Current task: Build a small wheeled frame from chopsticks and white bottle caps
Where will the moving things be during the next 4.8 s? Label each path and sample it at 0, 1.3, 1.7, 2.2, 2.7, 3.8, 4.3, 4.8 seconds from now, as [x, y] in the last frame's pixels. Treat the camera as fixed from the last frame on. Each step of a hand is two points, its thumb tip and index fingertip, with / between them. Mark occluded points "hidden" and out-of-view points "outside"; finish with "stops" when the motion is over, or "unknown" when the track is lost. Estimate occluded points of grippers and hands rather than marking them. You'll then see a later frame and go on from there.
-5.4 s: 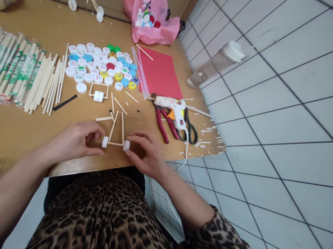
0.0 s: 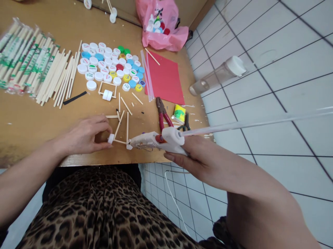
white hot glue gun: [159, 140] [162, 137] [150, 136] [145, 135] [145, 135] [149, 136] [156, 136] [156, 142]
right hand: [164, 150]/[158, 151] [167, 148]/[158, 146] [155, 146]/[151, 149] [149, 147]/[144, 147] [149, 146]/[143, 145] [150, 147]/[146, 145] [159, 147]/[156, 151] [162, 153]/[157, 154]

